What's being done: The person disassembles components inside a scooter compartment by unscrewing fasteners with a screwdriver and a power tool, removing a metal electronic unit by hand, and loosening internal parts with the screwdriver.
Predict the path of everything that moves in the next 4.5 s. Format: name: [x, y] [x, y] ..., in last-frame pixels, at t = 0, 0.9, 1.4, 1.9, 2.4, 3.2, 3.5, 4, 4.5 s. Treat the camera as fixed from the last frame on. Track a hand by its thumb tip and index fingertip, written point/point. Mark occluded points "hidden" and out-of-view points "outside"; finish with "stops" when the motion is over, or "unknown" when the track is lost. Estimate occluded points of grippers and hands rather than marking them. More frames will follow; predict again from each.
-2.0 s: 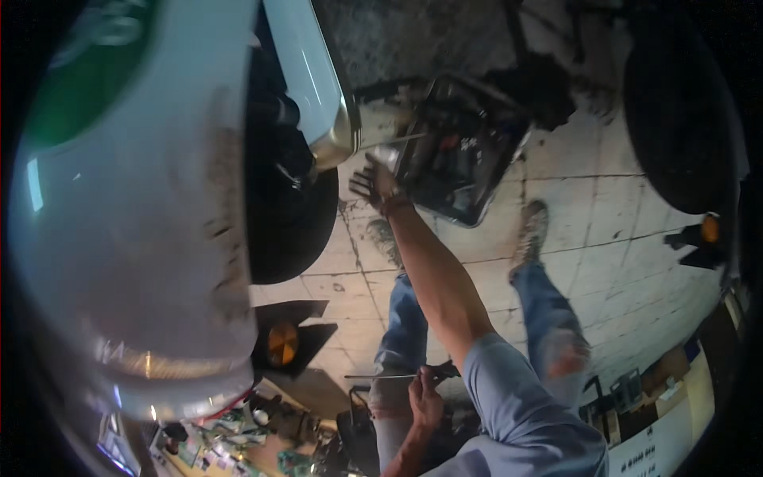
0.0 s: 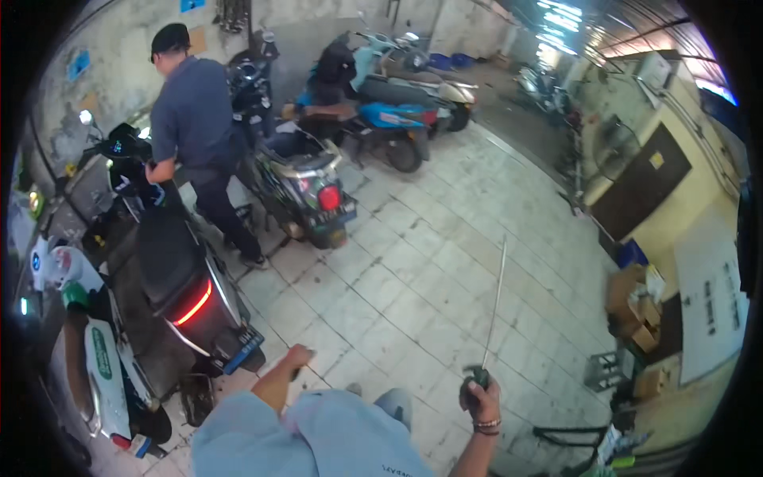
long screwdriver with green and black handle: [294, 371] [361, 242] [390, 131] [355, 116] [313, 79] [276, 78] [273, 79] [283, 75] [299, 137]
long screwdriver with green and black handle: [490, 337] [495, 230] [398, 137] [350, 125] [331, 111] [268, 145] [260, 153] stops
left hand: [309, 357]/[305, 351] [366, 241]/[361, 252] [390, 134]/[388, 140] [355, 120]/[358, 124] [324, 81]/[331, 84] [268, 58]/[267, 61] [264, 62]/[262, 63] [276, 59]/[277, 59] [293, 134]/[299, 131]
right hand: [469, 380]/[466, 368] [487, 232]/[487, 238] [398, 141]/[397, 146] [362, 122]/[363, 130] [336, 120]/[335, 124] [275, 151]/[276, 149] [278, 154]/[279, 151] [281, 117]/[279, 120] [310, 115]/[301, 126]

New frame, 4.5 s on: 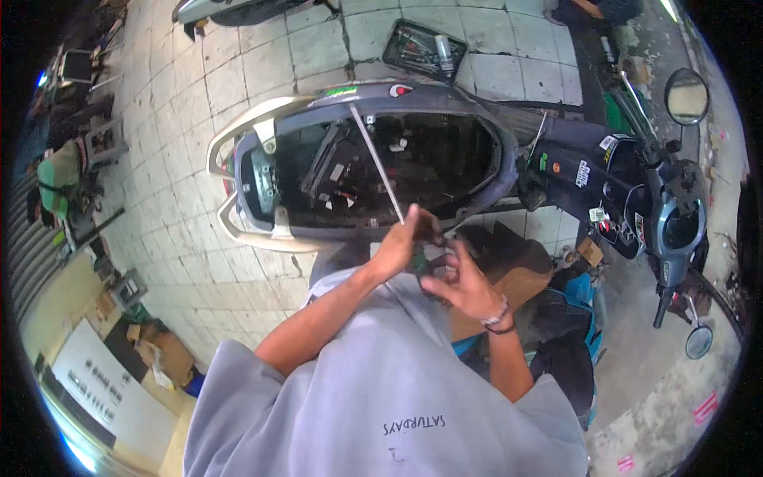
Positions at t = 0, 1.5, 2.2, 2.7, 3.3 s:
long screwdriver with green and black handle: [395, 205] [398, 228] [397, 211] [405, 210] [399, 207]
left hand: [412, 197]/[433, 222] [361, 176]/[361, 169] [409, 212]/[436, 213] [404, 215]/[427, 223] [399, 202]/[419, 213]
right hand: [429, 277]/[442, 236] [430, 232]/[422, 243] [418, 222]/[421, 242] [436, 238]/[450, 240] [430, 242]/[446, 253]

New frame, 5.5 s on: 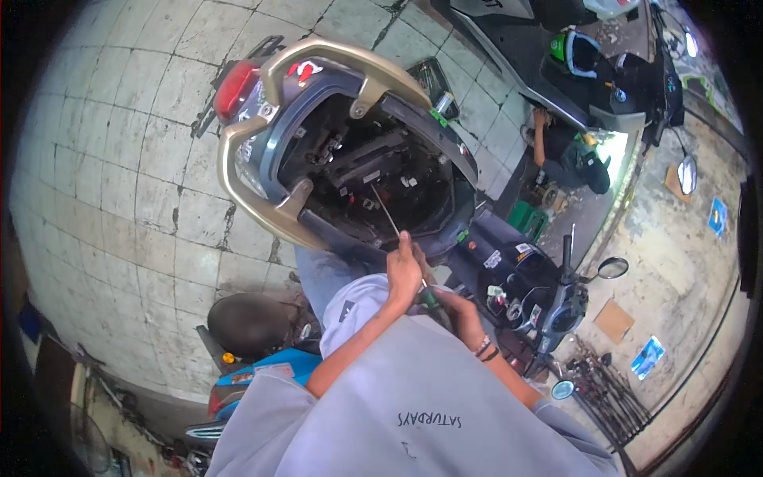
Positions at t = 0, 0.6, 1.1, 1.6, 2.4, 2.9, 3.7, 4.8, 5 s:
long screwdriver with green and black handle: [402, 241] [407, 249] [409, 255] [407, 258] [407, 257] [408, 248] [417, 251] [409, 263] [410, 259]
left hand: [404, 227]/[414, 257] [418, 245]/[438, 269] [416, 258]/[432, 279] [417, 257]/[433, 279] [414, 254]/[430, 275] [413, 246]/[436, 266] [381, 151]/[355, 133] [381, 142]/[351, 138] [382, 142]/[358, 135]
right hand: [438, 292]/[423, 287] [436, 288]/[420, 301] [439, 288]/[433, 317] [439, 294]/[428, 319] [437, 294]/[429, 326] [430, 289]/[444, 319] [431, 279]/[431, 270] [429, 277]/[413, 279] [428, 274]/[408, 277]

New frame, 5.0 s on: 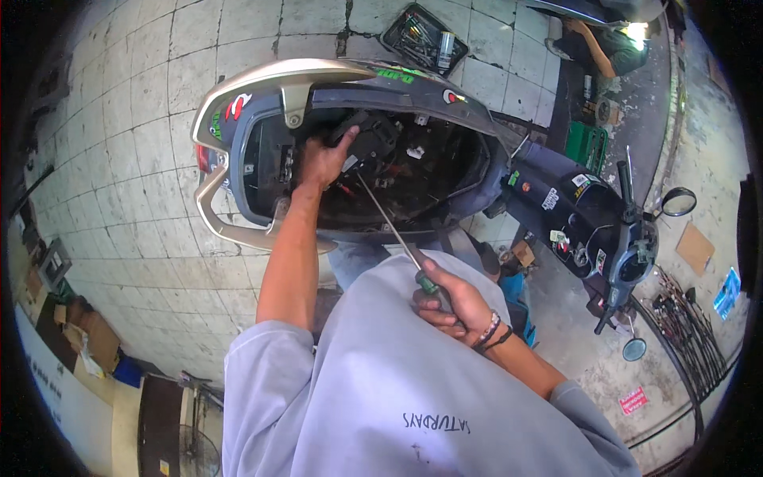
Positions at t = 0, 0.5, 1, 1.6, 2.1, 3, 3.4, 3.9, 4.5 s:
long screwdriver with green and black handle: [407, 248] [402, 245] [447, 240] [442, 238] [424, 233] [403, 251] stops
left hand: [357, 128]/[338, 127] [359, 126]/[334, 127] [351, 125]/[333, 124] [339, 121]/[320, 120] [343, 121]/[327, 122] stops
right hand: [428, 261]/[410, 266] [416, 274]/[417, 251] [461, 277]/[467, 269] [458, 275]/[461, 261] [442, 268]/[443, 254] [424, 283]/[425, 270] stops

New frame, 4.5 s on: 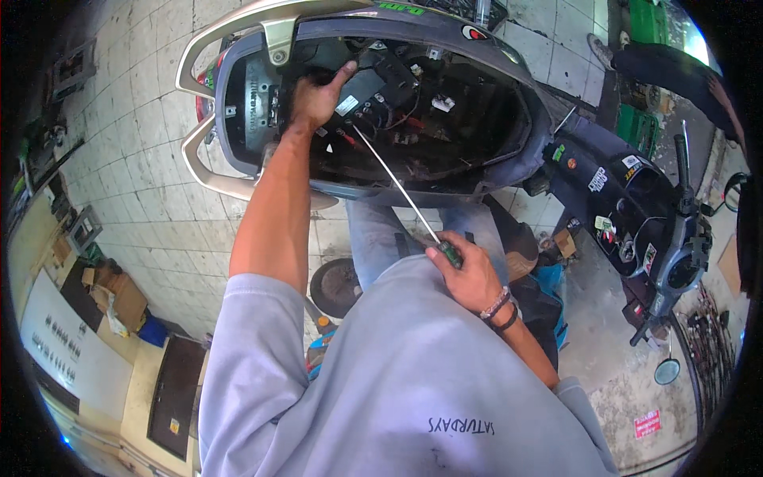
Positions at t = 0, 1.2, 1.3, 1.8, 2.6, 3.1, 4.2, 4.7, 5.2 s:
long screwdriver with green and black handle: [414, 206] [405, 217] [403, 221] [393, 231] [521, 152] [486, 127] [543, 104] stops
finned metal electronic unit: [366, 85] [369, 86] [364, 86] [362, 94] [323, 93] [317, 101] [316, 92] [314, 94] [348, 92]
left hand: [351, 65]/[339, 66] [358, 62]/[343, 64] [351, 63]/[337, 67] [353, 67]/[332, 71] [323, 90]/[299, 83] [324, 97]/[309, 84] [327, 93]/[301, 87] [324, 92]/[294, 86] [366, 97]/[336, 81]
right hand: [432, 249]/[438, 236] [422, 247]/[422, 243] [427, 232]/[396, 245] [406, 236]/[379, 247] [513, 172]/[516, 174] [476, 154]/[477, 152] [427, 132]/[432, 129] [462, 83]/[470, 85] [468, 90]/[485, 88]

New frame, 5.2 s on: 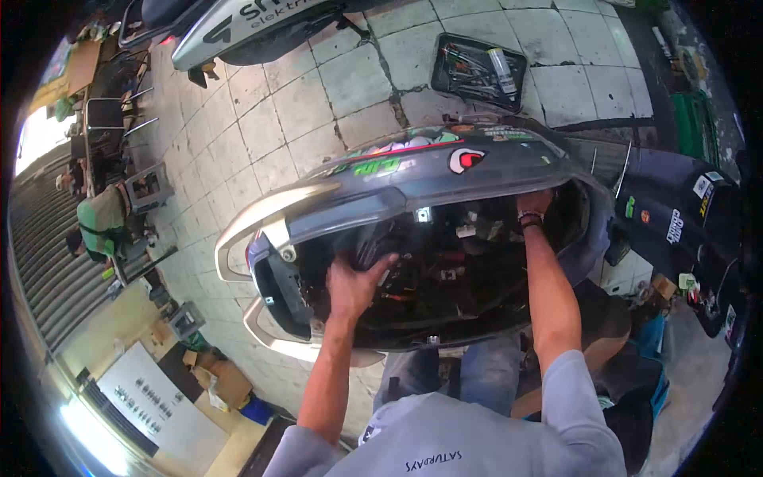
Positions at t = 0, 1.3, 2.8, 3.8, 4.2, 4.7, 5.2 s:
finned metal electronic unit: [372, 250] [346, 259] [356, 253] [358, 252] [356, 253] [353, 250] [360, 243]
left hand: [389, 254]/[361, 239] [375, 266]/[327, 268] [386, 260]/[362, 238] [382, 263]/[344, 235] [384, 263]/[348, 234] stops
right hand: [516, 174]/[532, 163] [405, 262]/[405, 251] [388, 220]/[397, 214] [354, 218]/[365, 206] [355, 220]/[359, 208] [354, 213]/[378, 212] [357, 220]/[363, 206]

